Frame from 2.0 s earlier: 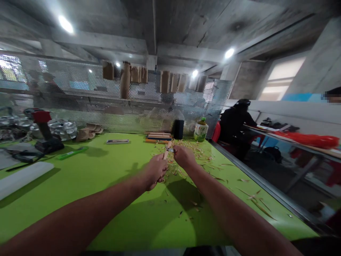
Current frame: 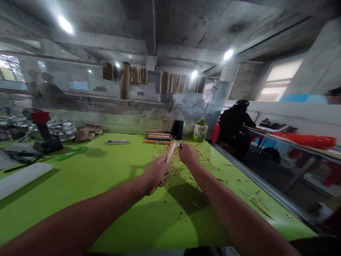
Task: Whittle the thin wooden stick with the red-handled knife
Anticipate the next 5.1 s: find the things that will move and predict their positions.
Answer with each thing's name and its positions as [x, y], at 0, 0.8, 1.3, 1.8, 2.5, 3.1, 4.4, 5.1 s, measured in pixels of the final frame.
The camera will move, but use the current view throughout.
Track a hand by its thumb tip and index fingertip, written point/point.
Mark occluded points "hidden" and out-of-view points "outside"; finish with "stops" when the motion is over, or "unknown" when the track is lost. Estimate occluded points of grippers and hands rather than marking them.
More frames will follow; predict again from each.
thin wooden stick: [170, 154] [166, 153] [163, 151] [163, 150] [162, 151] [171, 156] [162, 149] [166, 153]
red-handled knife: [181, 146] [176, 150] [180, 149] [168, 156] [176, 152] [181, 147] [166, 157] [180, 150]
left hand: [174, 167]/[177, 163] [169, 163]/[172, 158] [164, 159]/[165, 161] [166, 159]/[164, 159] [165, 160]/[166, 155] [173, 167]/[172, 160] [166, 161]/[162, 160] [169, 164]/[169, 164]
right hand: [182, 149]/[180, 150] [177, 152]/[175, 152] [179, 151]/[177, 149] [170, 156]/[169, 159] [175, 152]/[174, 152] [182, 150]/[180, 151] [168, 156]/[168, 159] [180, 151]/[178, 150]

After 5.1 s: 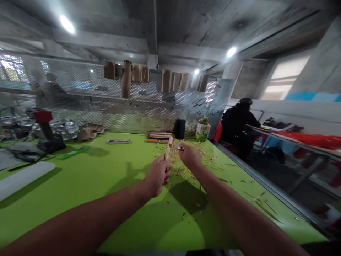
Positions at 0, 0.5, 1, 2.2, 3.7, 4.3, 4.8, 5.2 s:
thin wooden stick: [167, 152] [167, 151] [184, 159] [183, 159] [164, 148] [167, 152] [171, 151] [173, 154]
red-handled knife: [182, 149] [174, 153] hidden [195, 145] [170, 155] [174, 152] [189, 144] [184, 152]
left hand: [171, 163]/[170, 163] [170, 163]/[172, 159] [183, 173]/[185, 171] [181, 170]/[182, 167] [168, 160]/[168, 158] [170, 161]/[172, 158] [174, 163]/[175, 161] [173, 165]/[173, 166]
right hand: [182, 150]/[180, 149] [174, 153]/[174, 155] unknown

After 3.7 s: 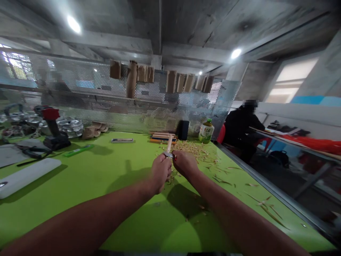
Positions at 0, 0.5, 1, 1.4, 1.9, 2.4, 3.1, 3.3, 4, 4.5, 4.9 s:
thin wooden stick: [169, 149] [172, 153] [175, 152] [177, 155] [167, 148] [170, 148] [194, 176] [180, 161] [168, 151] [172, 153] [173, 155]
red-handled knife: [173, 156] [178, 153] [192, 145] [188, 153] [174, 155] [174, 153] [204, 144] [205, 143] [174, 154] [180, 148] [191, 146]
left hand: [173, 161]/[173, 159] [174, 162]/[177, 159] [178, 165]/[179, 163] [177, 166]/[177, 167] [170, 156]/[169, 155] [172, 153]/[173, 156] [190, 179]/[189, 185] [183, 173]/[186, 175] [171, 155]/[172, 158] [179, 164]/[180, 168] [177, 161]/[178, 163]
right hand: [173, 156]/[173, 160] [176, 153]/[176, 156] [192, 147]/[189, 147] [183, 144]/[181, 148] [175, 156]/[174, 157] [176, 153]/[176, 156] [203, 148]/[202, 150] [205, 144]/[204, 145] [175, 154]/[175, 157] [184, 149]/[182, 150] [191, 147]/[190, 147]

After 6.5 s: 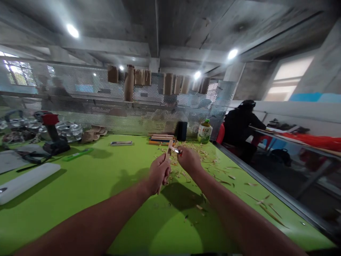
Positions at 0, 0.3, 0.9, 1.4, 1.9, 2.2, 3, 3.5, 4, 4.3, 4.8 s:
red-handled knife: [180, 152] [179, 152] [184, 151] [190, 147] [184, 155] [189, 150] [173, 155] [193, 146] [182, 156] [172, 157] [176, 154]
left hand: [172, 162]/[172, 163] [174, 162]/[173, 164] [168, 163]/[169, 165] [173, 164]/[175, 166] [174, 166]/[173, 170] [174, 164]/[176, 161] [172, 163]/[173, 160] [174, 168]/[177, 159] [172, 162]/[173, 162] [167, 160]/[167, 150] [171, 161]/[172, 153]
right hand: [179, 153]/[177, 153] [179, 152]/[177, 154] [183, 152]/[181, 150] [187, 147]/[185, 148] [177, 148]/[176, 150] [180, 145]/[179, 151] [175, 155]/[174, 157] [188, 145]/[186, 145] [174, 147]/[173, 154] [172, 158]/[170, 158] [177, 154]/[176, 155]

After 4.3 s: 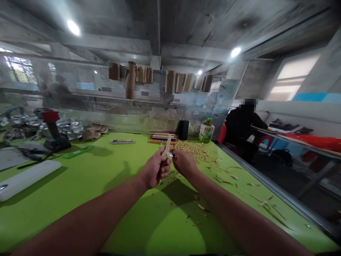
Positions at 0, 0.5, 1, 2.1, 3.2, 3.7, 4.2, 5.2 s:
thin wooden stick: [167, 148] [171, 151] [179, 156] [168, 149] [170, 150] [184, 162] [173, 151] [170, 151]
red-handled knife: [174, 156] [177, 153] [196, 145] [174, 157] [175, 156] [191, 144] [188, 147] [176, 154]
left hand: [169, 159]/[169, 148] [173, 160]/[174, 152] [177, 169]/[179, 155] [170, 156]/[169, 157] [173, 161]/[172, 158] [184, 176]/[185, 161] [174, 161]/[177, 158] [172, 158]/[171, 156]
right hand: [173, 157]/[171, 157] [179, 152]/[177, 154] [194, 146]/[192, 147] [172, 156]/[170, 157] [174, 155]/[174, 158] [191, 147]/[189, 148] [185, 147]/[182, 145] [178, 153]/[176, 156]

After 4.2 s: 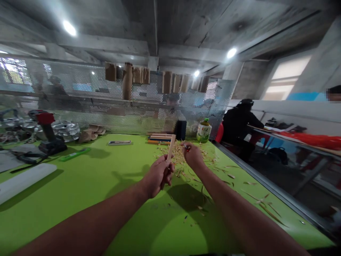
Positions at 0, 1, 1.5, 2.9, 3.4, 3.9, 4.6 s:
thin wooden stick: [170, 151] [167, 152] [181, 159] [166, 174] [171, 153] [166, 149] [171, 153]
red-handled knife: [186, 147] [174, 154] [194, 146] [181, 156] [186, 149] [172, 155] [197, 144]
left hand: [171, 161]/[174, 158] [170, 159]/[169, 157] [179, 171]/[184, 164] [175, 166]/[173, 166] [173, 164]/[171, 166] [167, 158]/[169, 156] [172, 164]/[173, 158]
right hand: [183, 148]/[180, 145] [175, 154]/[174, 156] [190, 147]/[189, 149] [173, 153]/[171, 153] [178, 145]/[176, 150] [174, 156]/[172, 156] [194, 144]/[192, 145]

